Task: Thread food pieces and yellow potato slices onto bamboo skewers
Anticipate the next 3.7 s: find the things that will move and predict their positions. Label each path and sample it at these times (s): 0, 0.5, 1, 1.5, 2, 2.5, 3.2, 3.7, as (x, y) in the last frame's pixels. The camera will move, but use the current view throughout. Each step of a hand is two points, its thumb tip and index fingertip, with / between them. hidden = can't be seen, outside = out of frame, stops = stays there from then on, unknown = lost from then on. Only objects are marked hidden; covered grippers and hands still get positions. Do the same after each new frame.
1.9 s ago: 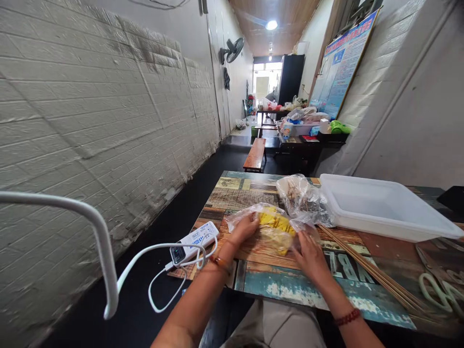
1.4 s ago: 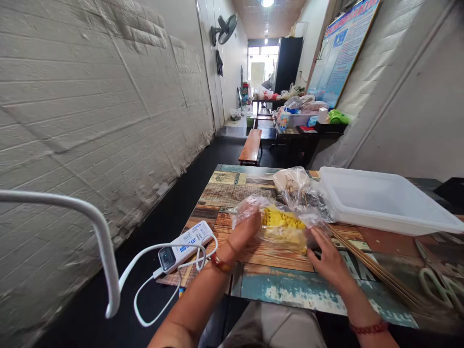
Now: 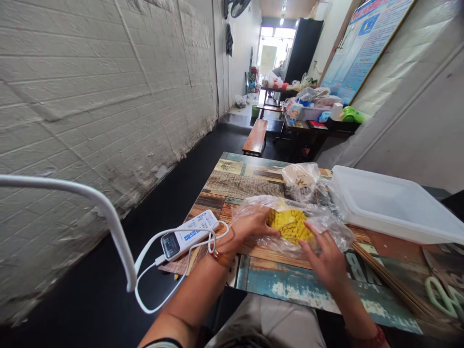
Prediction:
clear plastic bag of yellow slices: (291, 228) (287, 221) (286, 220) (281, 215) (281, 214) (292, 216) stops
yellow crinkle-cut slice: hidden hidden hidden (275, 205) (275, 205) (273, 204) (288, 205) (282, 207)
left hand: (278, 237)/(275, 218) (268, 222)/(271, 210) (270, 197)/(272, 195) (266, 204)/(269, 205) (265, 207)/(269, 200) (266, 200)/(266, 190) (274, 201)/(274, 191) (282, 205)/(281, 197)
right hand: (303, 240)/(303, 225) (291, 230)/(295, 220) (295, 233)/(288, 221) (286, 197)/(280, 190) (285, 201)/(281, 197) (279, 199)/(279, 196) (296, 203)/(297, 195) (291, 204)/(293, 197)

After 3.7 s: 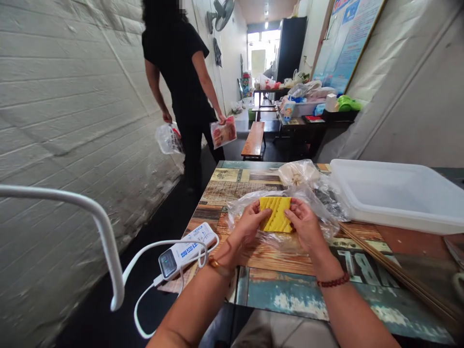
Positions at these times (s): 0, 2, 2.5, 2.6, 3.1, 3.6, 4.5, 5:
bundle of bamboo skewers: (392, 273) hidden (382, 287) (375, 283) (341, 260) (332, 245) (437, 243) (378, 268)
left hand: (274, 212)/(274, 203) (271, 213)/(274, 206) (275, 214)/(276, 209) (275, 215)/(277, 208) (275, 214)/(276, 201) (305, 254)/(300, 257) (284, 249)/(280, 248) (291, 241)/(287, 244)

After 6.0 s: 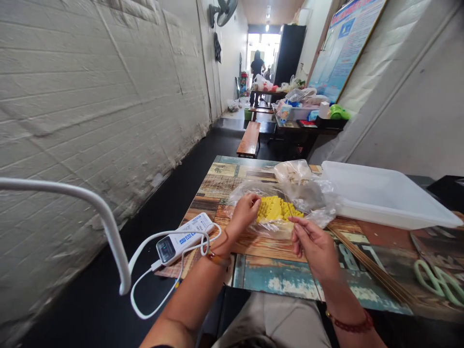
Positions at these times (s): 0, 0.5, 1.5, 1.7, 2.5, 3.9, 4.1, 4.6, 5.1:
single bamboo skewer: (304, 251) (302, 251) (300, 251) (301, 250) (300, 248) (294, 263) stops
left hand: (260, 200)/(262, 204) (264, 209)/(260, 197) (263, 208)/(260, 204) (261, 209)/(259, 204) (271, 209)/(265, 205) (267, 201)/(269, 196) (269, 205)/(272, 199) (267, 202)/(269, 197) (273, 208)/(272, 199)
right hand: (295, 225)/(289, 218) (290, 224)/(288, 231) (289, 223)/(285, 217) (289, 223)/(285, 222) (290, 222)/(285, 217) (284, 239)/(279, 226) (284, 239)/(279, 225) (284, 242)/(277, 230) (283, 242)/(276, 229)

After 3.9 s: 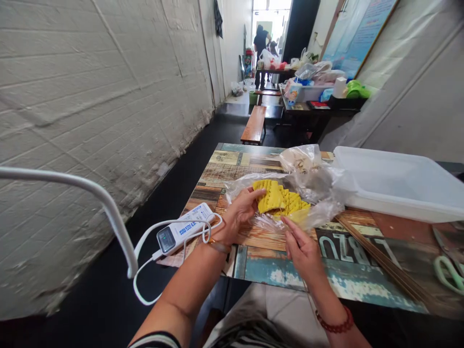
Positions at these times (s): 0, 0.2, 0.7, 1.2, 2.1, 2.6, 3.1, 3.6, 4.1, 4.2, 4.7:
left hand: (270, 193)/(271, 187) (271, 197)/(274, 189) (269, 194)/(271, 187) (275, 200)/(275, 189) (275, 200)/(277, 189) (276, 201)/(276, 188) (278, 206)/(279, 190) (280, 211)/(280, 196) stops

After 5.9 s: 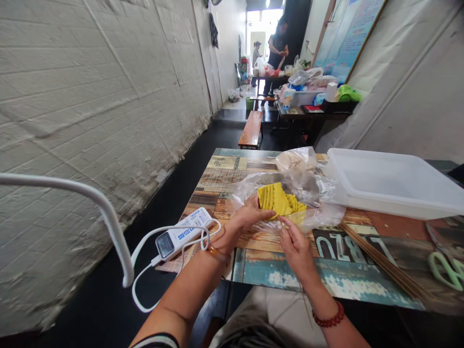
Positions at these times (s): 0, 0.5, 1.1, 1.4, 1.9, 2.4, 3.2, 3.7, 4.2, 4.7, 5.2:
left hand: (278, 215)/(277, 200) (274, 202)/(274, 199) (274, 202)/(276, 199) (274, 203)/(277, 201) (276, 204)/(278, 203) (277, 206)/(278, 207) (272, 199)/(274, 195) (271, 198)/(273, 193) (274, 200)/(277, 195) (270, 196)/(271, 194) (267, 195)/(269, 192)
right hand: (283, 231)/(279, 219) (283, 230)/(278, 219) (281, 228)/(277, 221) (280, 228)/(276, 225) (280, 227)/(277, 228) (280, 225)/(277, 227) (278, 230)/(275, 227) (280, 230)/(276, 228) (280, 227)/(277, 227) (278, 229)/(274, 223) (278, 231)/(274, 220)

